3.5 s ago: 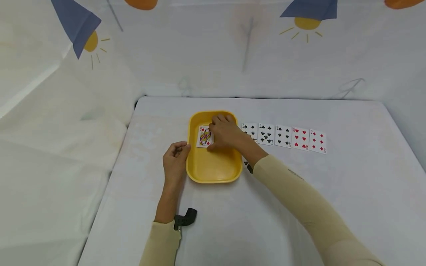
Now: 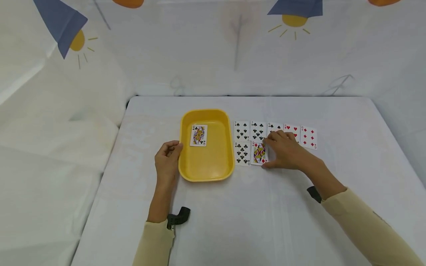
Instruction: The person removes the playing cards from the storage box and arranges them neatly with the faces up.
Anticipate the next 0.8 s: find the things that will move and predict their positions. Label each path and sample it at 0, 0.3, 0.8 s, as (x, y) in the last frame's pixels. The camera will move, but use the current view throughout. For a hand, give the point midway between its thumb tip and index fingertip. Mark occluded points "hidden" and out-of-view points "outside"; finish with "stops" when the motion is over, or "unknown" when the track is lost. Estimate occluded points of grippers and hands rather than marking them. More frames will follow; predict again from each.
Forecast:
right hand: (266, 156) (265, 156) (251, 144)

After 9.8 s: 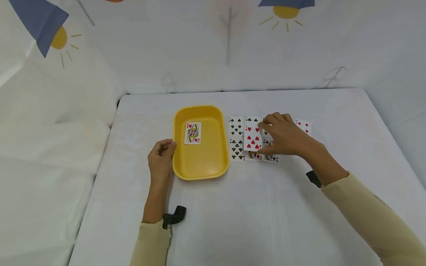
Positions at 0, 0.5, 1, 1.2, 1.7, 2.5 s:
seven of hearts card: (253, 137) (276, 143) (287, 148) stops
right hand: (261, 141) (284, 147) (296, 152) (296, 154) (294, 151) (227, 132)

